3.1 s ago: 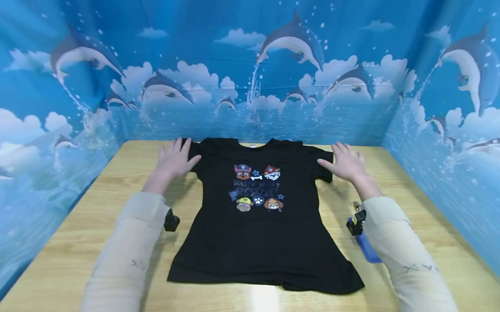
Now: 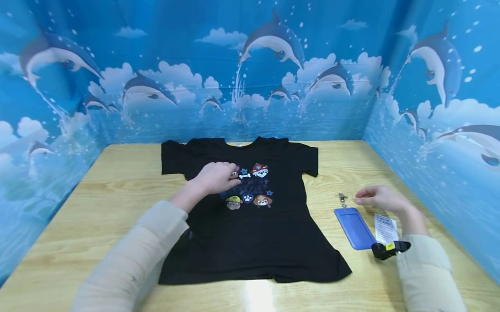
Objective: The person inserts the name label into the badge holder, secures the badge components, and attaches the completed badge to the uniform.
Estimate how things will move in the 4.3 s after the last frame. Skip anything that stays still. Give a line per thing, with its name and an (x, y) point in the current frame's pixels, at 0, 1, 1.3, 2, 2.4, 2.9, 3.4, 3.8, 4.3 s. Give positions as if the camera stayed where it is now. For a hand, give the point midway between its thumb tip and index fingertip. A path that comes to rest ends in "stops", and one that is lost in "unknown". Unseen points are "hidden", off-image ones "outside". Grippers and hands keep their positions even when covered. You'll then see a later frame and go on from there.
left hand: (236, 179) (256, 186) (260, 187) (274, 196) (281, 200) (281, 201) (281, 201) (280, 201) (285, 201)
right hand: (355, 199) (352, 212) (352, 213) (352, 215) (354, 214) stops

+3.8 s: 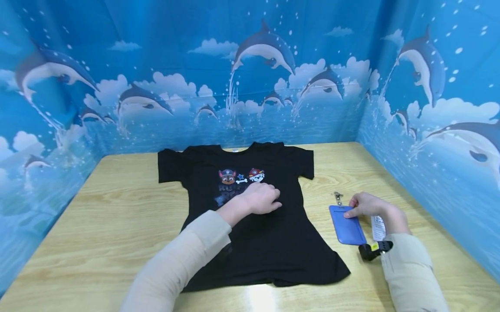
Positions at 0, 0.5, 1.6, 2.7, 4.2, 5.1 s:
blue badge holder with metal clip: (348, 225) (349, 223) (347, 215) (336, 204) (311, 186) (291, 178)
left hand: (276, 204) (281, 204) (298, 199) (315, 188) (299, 172) (279, 163)
right hand: (348, 214) (349, 212) (347, 198) (338, 186) (316, 172) (295, 163)

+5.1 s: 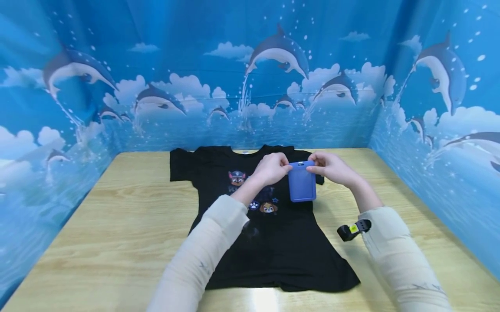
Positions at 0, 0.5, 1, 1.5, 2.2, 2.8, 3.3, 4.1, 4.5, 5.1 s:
blue badge holder with metal clip: (302, 182) (287, 180) (274, 177) (260, 178) (253, 178) stops
left hand: (290, 167) (275, 165) (264, 164) (251, 165) (242, 166) (245, 167) (242, 165) (249, 161) stops
right hand: (307, 166) (291, 165) (280, 163) (267, 163) (259, 162) stops

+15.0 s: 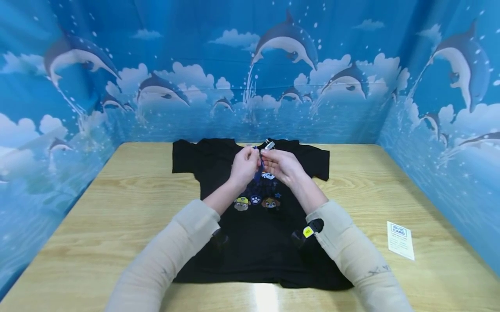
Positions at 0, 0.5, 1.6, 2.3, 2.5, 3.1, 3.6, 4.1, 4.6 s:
left hand: (258, 155) (256, 156) (254, 162) (255, 162) (256, 162) (258, 160) (254, 160) (234, 161) (236, 164)
right hand: (262, 151) (260, 155) (261, 157) (258, 157) (258, 158) (261, 160) (264, 160) (271, 159) (273, 159)

